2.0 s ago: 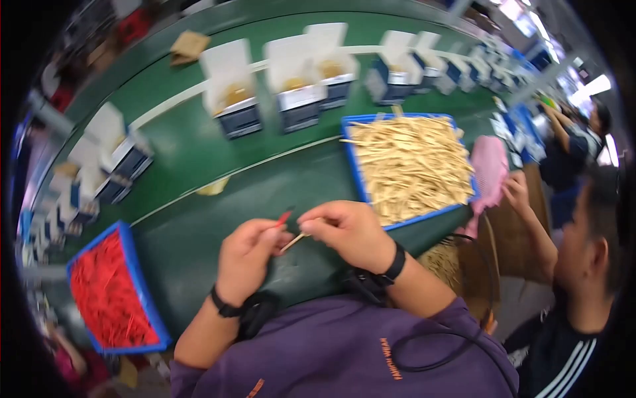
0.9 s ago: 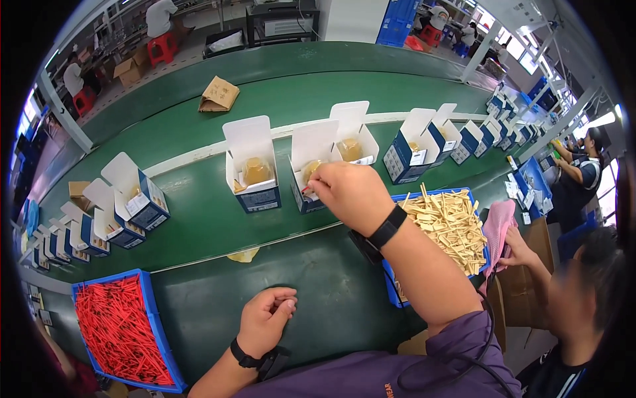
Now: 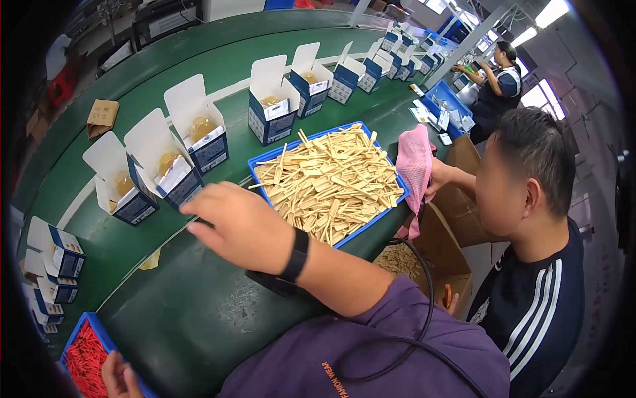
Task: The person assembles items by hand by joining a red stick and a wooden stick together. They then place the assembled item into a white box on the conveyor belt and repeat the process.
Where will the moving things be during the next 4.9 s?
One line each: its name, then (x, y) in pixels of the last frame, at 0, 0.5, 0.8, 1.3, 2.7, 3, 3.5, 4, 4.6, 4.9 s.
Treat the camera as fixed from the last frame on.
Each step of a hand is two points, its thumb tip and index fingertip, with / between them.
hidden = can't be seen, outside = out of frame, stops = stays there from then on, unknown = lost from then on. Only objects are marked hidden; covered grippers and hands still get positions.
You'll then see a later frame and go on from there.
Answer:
red stick: hidden hidden hidden hidden (193, 267) (198, 277) (208, 290) (141, 167) hidden hidden
wooden stick: hidden hidden hidden hidden (207, 244) (200, 270) (212, 293) (145, 169) hidden hidden
left hand: (126, 370)/(112, 353) (117, 389)/(109, 378) (114, 389)/(110, 383) outside (199, 276)/(202, 276) (201, 276)/(206, 273) (206, 300)/(211, 294) (198, 296)/(193, 281) (200, 297)/(195, 286) (192, 324)/(187, 311)
right hand: (196, 227)/(189, 209) (321, 190)/(315, 177) (311, 196)/(304, 185) (319, 199)/(313, 191) (218, 261)/(212, 263) (218, 276)/(213, 274) (207, 285)/(201, 283) (146, 152)/(153, 147) (145, 187)/(152, 187) (136, 194)/(141, 190)

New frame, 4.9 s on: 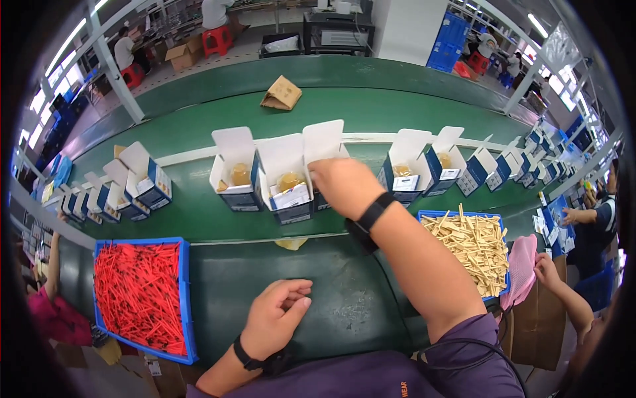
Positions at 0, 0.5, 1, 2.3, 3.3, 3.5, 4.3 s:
red stick: hidden hidden hidden (345, 282) (375, 177) (371, 196) hidden
wooden stick: hidden hidden hidden (360, 284) (375, 174) (373, 191) hidden
left hand: (303, 298)/(305, 287) (157, 305)/(154, 290) (149, 299)/(148, 292) (338, 288)/(342, 285) (335, 284)/(339, 275) (333, 290)/(337, 280) (332, 294)/(333, 283)
right hand: (317, 178)/(319, 176) (467, 223)/(468, 216) (451, 239)/(453, 233) (358, 286)/(356, 280) (382, 173)/(385, 173) (380, 192)/(385, 194) (357, 191)/(359, 193)

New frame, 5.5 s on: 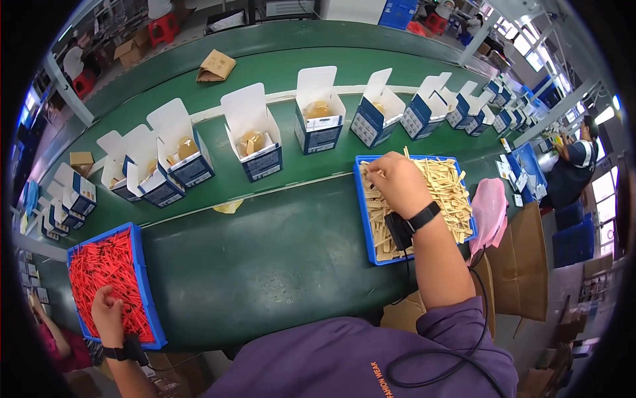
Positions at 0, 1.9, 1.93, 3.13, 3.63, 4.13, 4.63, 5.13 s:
pink cap: (489, 209) (489, 209) (489, 209) (489, 209) (489, 209) (491, 203) (494, 195) (494, 195)
left hand: (117, 304)/(111, 293) (272, 251)/(275, 246) (271, 252)/(274, 247) (270, 250)/(271, 243) (268, 242)/(270, 236) (256, 258)/(258, 251) (178, 302)/(175, 293) (128, 318)/(117, 305)
right hand: (369, 178)/(369, 168) (315, 101)/(319, 99) (308, 107)/(314, 105) (278, 131)/(278, 132) (384, 287)/(383, 284) (476, 225)/(487, 210) (479, 255)/(479, 256) (402, 231)/(413, 223)

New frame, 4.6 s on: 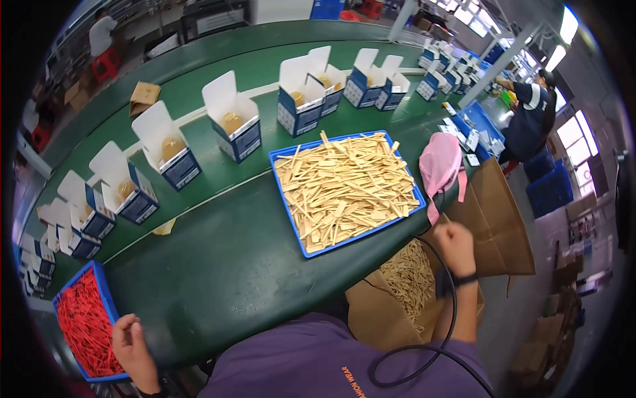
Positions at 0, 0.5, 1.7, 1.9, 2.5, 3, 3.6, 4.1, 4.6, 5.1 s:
red stick: hidden hidden (207, 257) (216, 267) (204, 142) (196, 147) hidden hidden hidden hidden
wooden stick: hidden hidden (211, 253) (208, 222) (207, 149) hidden hidden hidden hidden hidden
left hand: (137, 324)/(133, 317) (108, 349)/(96, 338) (207, 267)/(216, 262) (213, 272)/(223, 266) (207, 264)/(213, 255) (205, 265)/(208, 257) (206, 267)/(209, 259) (136, 300)/(132, 286) (105, 339)/(98, 326) (91, 365)/(79, 355)
right hand: (438, 229)/(439, 229) (334, 220)/(346, 209) (211, 255)/(211, 251) (216, 260)/(219, 257) (205, 134)/(212, 132) (200, 136)/(207, 137) (196, 157)/(204, 156) (244, 136)/(247, 129) (321, 152)/(321, 149) (220, 264)/(218, 258)

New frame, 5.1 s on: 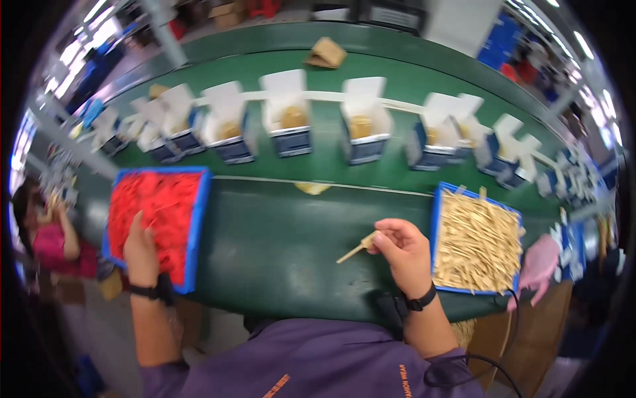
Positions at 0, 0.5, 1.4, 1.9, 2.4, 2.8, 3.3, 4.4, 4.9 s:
red stick: hidden (357, 227) (435, 182) (431, 145) hidden hidden hidden hidden hidden
wooden stick: (358, 248) (355, 240) (432, 188) (432, 140) hidden hidden hidden hidden hidden
red stick: hidden hidden hidden hidden hidden hidden hidden (254, 218) (365, 222)
wooden stick: hidden hidden hidden hidden hidden hidden hidden (380, 230) (388, 219)
left hand: (145, 226)/(140, 209) (338, 223)/(342, 223) (352, 229)/(357, 227) (354, 229)/(359, 225) (280, 224)/(285, 213) (169, 227)/(168, 214) (182, 231)/(184, 223) (252, 216)/(250, 214) (359, 221)/(360, 220)
right hand: (389, 237)/(388, 230) (378, 235)/(377, 232) (452, 187)/(450, 187) (437, 142)/(438, 145) (467, 152)/(466, 149) (465, 202)/(463, 195) (490, 212)/(490, 209) (380, 233)/(372, 230) (383, 219)/(372, 216)

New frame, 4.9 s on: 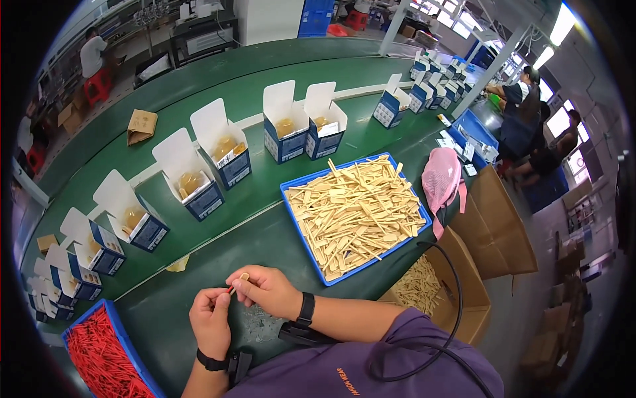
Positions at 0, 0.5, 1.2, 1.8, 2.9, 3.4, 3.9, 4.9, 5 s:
red stick: (231, 291) (217, 296) (231, 311) (244, 311) (195, 188) hidden hidden hidden hidden
wooden stick: (243, 277) (240, 294) hidden hidden (192, 176) hidden hidden hidden hidden
wooden stick: hidden hidden hidden hidden hidden hidden hidden (260, 281) (243, 312)
left hand: (225, 294)/(224, 292) (227, 295)/(222, 289) (226, 319)/(231, 315) (239, 315)/(244, 313) (231, 305)/(232, 298) (237, 305)/(238, 298) (190, 327)/(189, 318) (125, 394)/(120, 390) (121, 396)/(117, 393)
right hand: (238, 282)/(229, 284) (235, 295)/(236, 295) (231, 309)/(224, 304) (244, 307)/(243, 304) (194, 181)/(202, 179) (197, 182)/(208, 186) (321, 192)/(324, 187) (270, 277)/(267, 269) (255, 305)/(251, 298)

